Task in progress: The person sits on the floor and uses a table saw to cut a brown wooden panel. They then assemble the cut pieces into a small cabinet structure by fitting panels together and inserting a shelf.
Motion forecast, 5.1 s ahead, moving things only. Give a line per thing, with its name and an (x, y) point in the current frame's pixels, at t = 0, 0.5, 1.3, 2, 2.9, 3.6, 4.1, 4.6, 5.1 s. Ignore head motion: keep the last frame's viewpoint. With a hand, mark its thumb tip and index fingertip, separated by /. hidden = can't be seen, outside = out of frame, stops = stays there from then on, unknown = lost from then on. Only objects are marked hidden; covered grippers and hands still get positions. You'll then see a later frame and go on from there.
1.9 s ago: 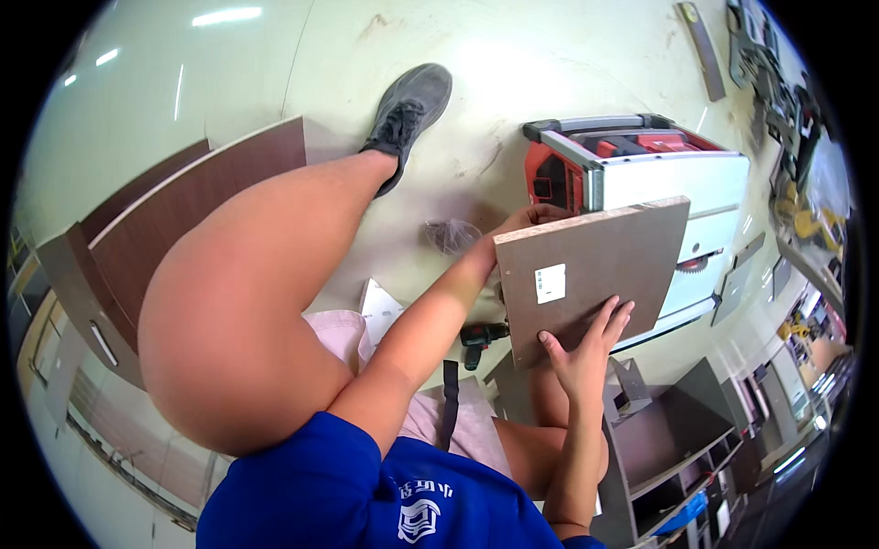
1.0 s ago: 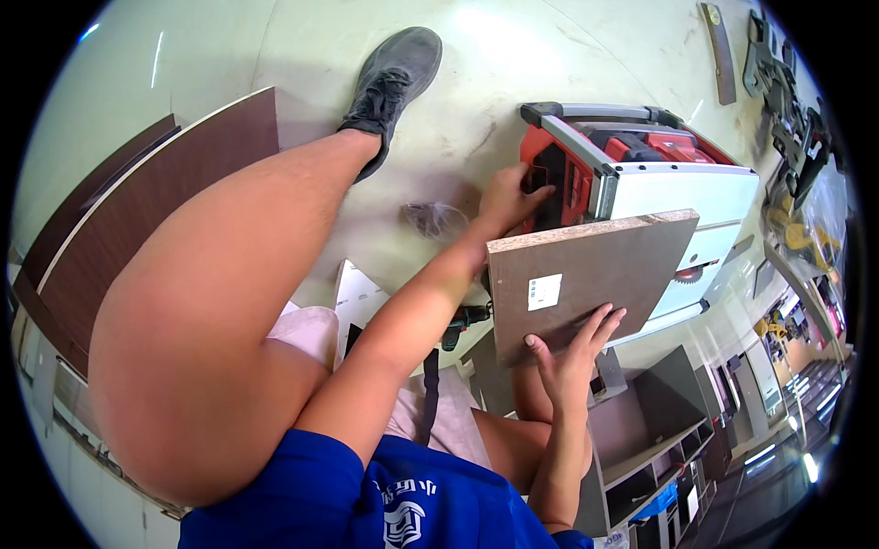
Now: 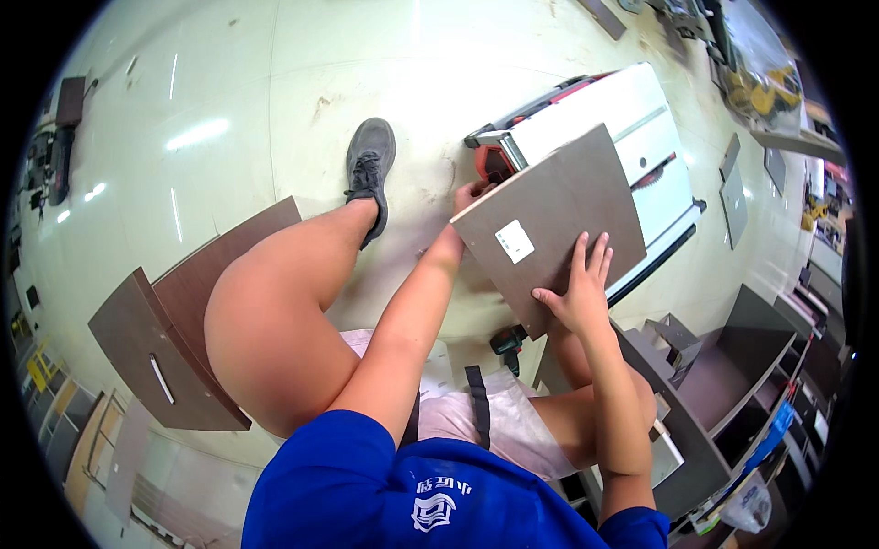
brown wooden panel with white label: (556, 226) (563, 233) (567, 233) (536, 218) (532, 220) stops
left hand: (495, 187)/(495, 188) (505, 191)/(496, 195) (513, 178)/(480, 149) stops
right hand: (541, 296)/(589, 236) (548, 304)/(595, 239) (549, 301)/(594, 238) (489, 216)/(493, 194) (499, 196)/(512, 208) stops

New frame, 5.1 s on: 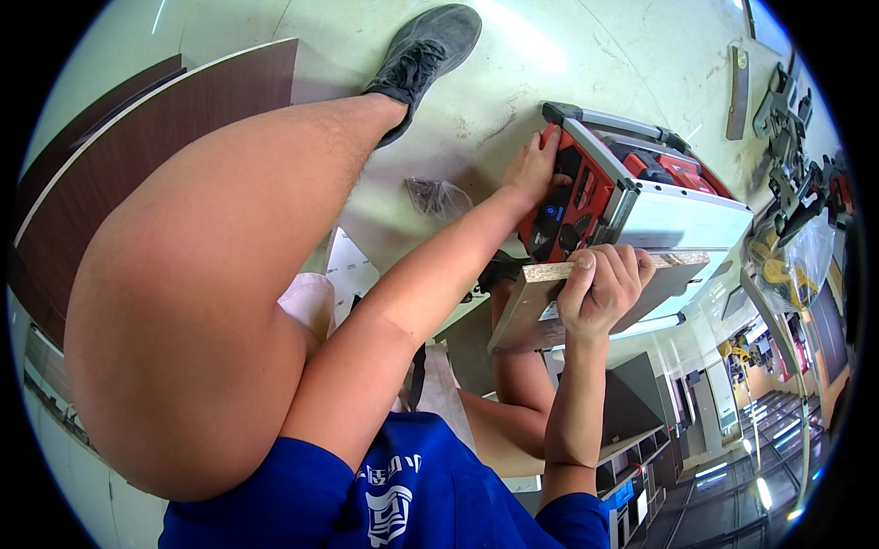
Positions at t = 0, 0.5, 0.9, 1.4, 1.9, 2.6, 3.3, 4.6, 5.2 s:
brown wooden panel with white label: (595, 299) (595, 297) (595, 297) (594, 297) (594, 296) (593, 299) (596, 295) (589, 280) (585, 259)
left hand: (566, 182)/(555, 127) (555, 175)/(542, 130) (538, 177)/(531, 175) (539, 181)/(533, 176) (546, 188)/(535, 175) (548, 185)/(534, 179) (542, 174)/(529, 174) (530, 205)/(540, 187) (532, 215)/(539, 193)
right hand: (585, 250)/(580, 263) (583, 251)/(580, 265) (582, 250)/(580, 264) (581, 250)/(580, 264) (581, 250)/(579, 263) (582, 256)/(580, 267) (567, 239)/(569, 256) (535, 349)/(552, 330) (584, 285)/(618, 283)

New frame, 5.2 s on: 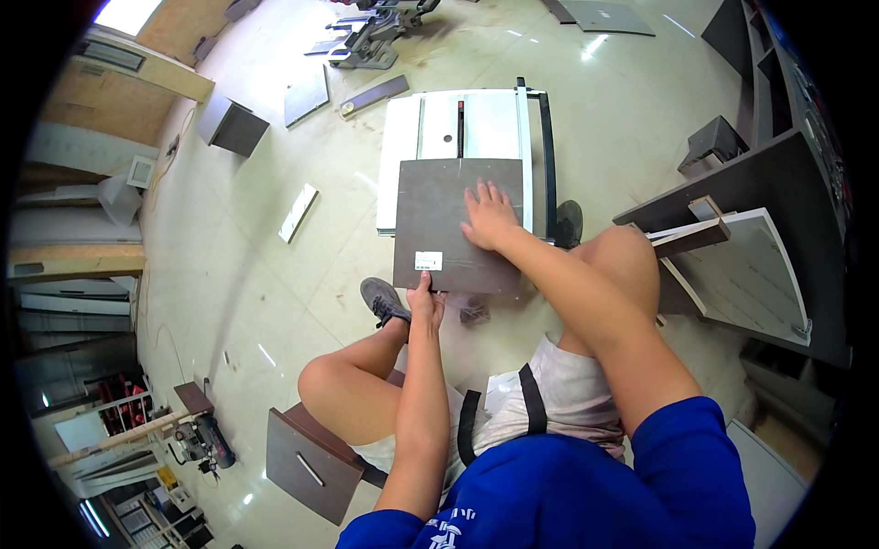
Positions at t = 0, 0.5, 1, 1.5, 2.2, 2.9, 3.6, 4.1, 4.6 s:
right hand: (466, 225)/(471, 191) (479, 220)/(483, 188) (483, 215)/(486, 185) (460, 245)/(462, 210) unknown

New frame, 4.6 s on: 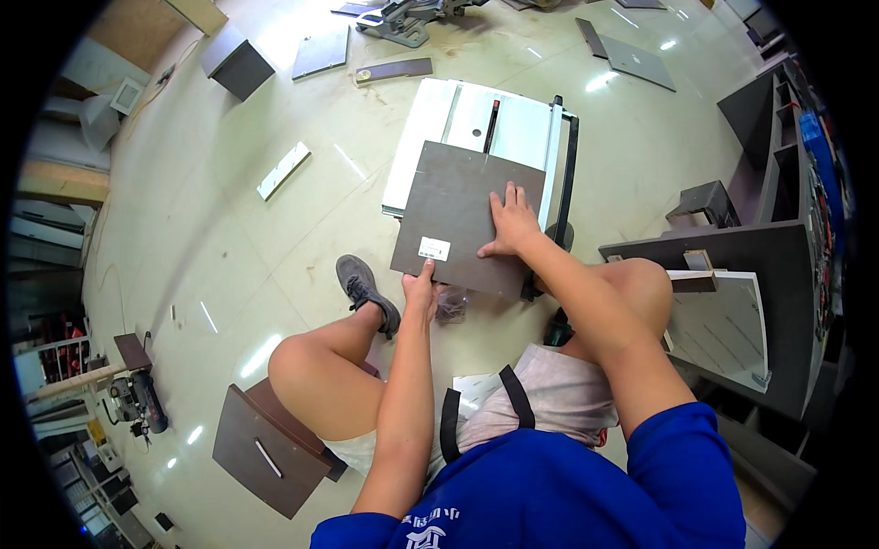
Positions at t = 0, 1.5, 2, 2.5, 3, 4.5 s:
brown wooden panel with white label: (470, 218) (488, 218) (491, 215) (472, 222) (473, 220) (470, 226)
left hand: (431, 259)/(429, 254) (434, 248)/(438, 249) (451, 234)/(452, 238) (445, 242)/(446, 240) (434, 251)/(438, 249) (393, 239)/(410, 236)
right hand: (483, 257)/(497, 191) (512, 242)/(517, 175) (517, 245)/(516, 175) (504, 252)/(509, 179) (497, 257)/(508, 187) (491, 252)/(501, 184)

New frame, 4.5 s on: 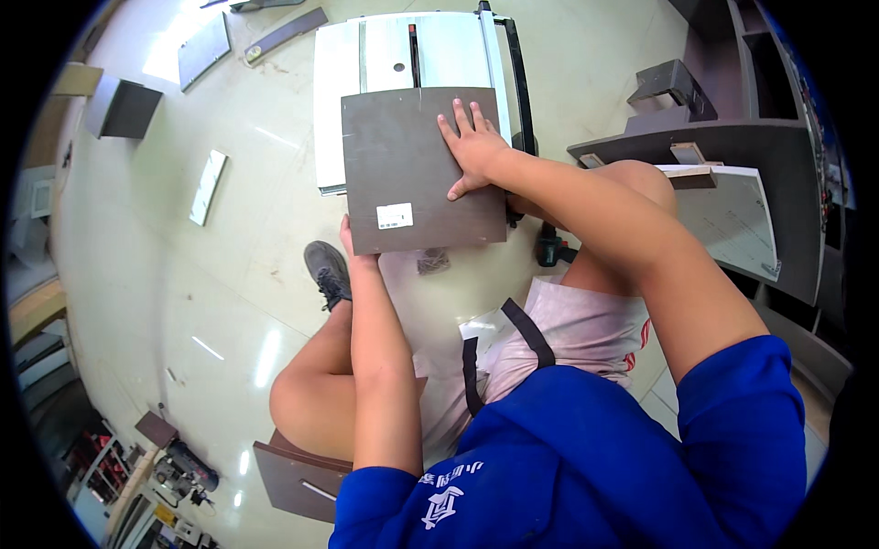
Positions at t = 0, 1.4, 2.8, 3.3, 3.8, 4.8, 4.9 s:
left hand: (344, 211)/(361, 201) (430, 227)/(394, 176) (384, 229)/(383, 231) (384, 227)/(385, 230) (385, 225)/(387, 229) (385, 218)/(389, 225) (385, 218)/(389, 225)

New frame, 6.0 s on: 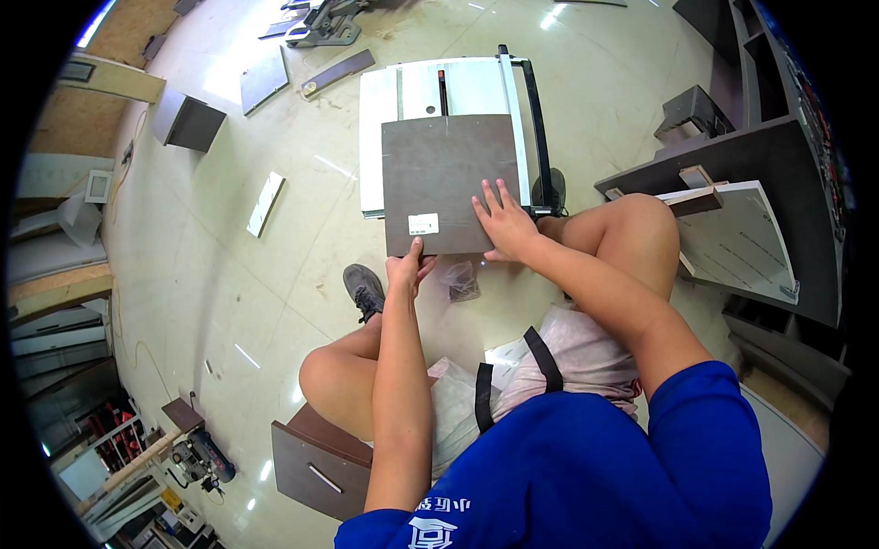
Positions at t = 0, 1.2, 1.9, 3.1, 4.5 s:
brown wooden panel with white label: (450, 184) (450, 174) (451, 170) (450, 165) (448, 149)
left hand: (418, 238)/(422, 244) (418, 228)/(421, 234) (417, 230)/(391, 195) (413, 239)/(411, 188) (411, 222)/(409, 169)

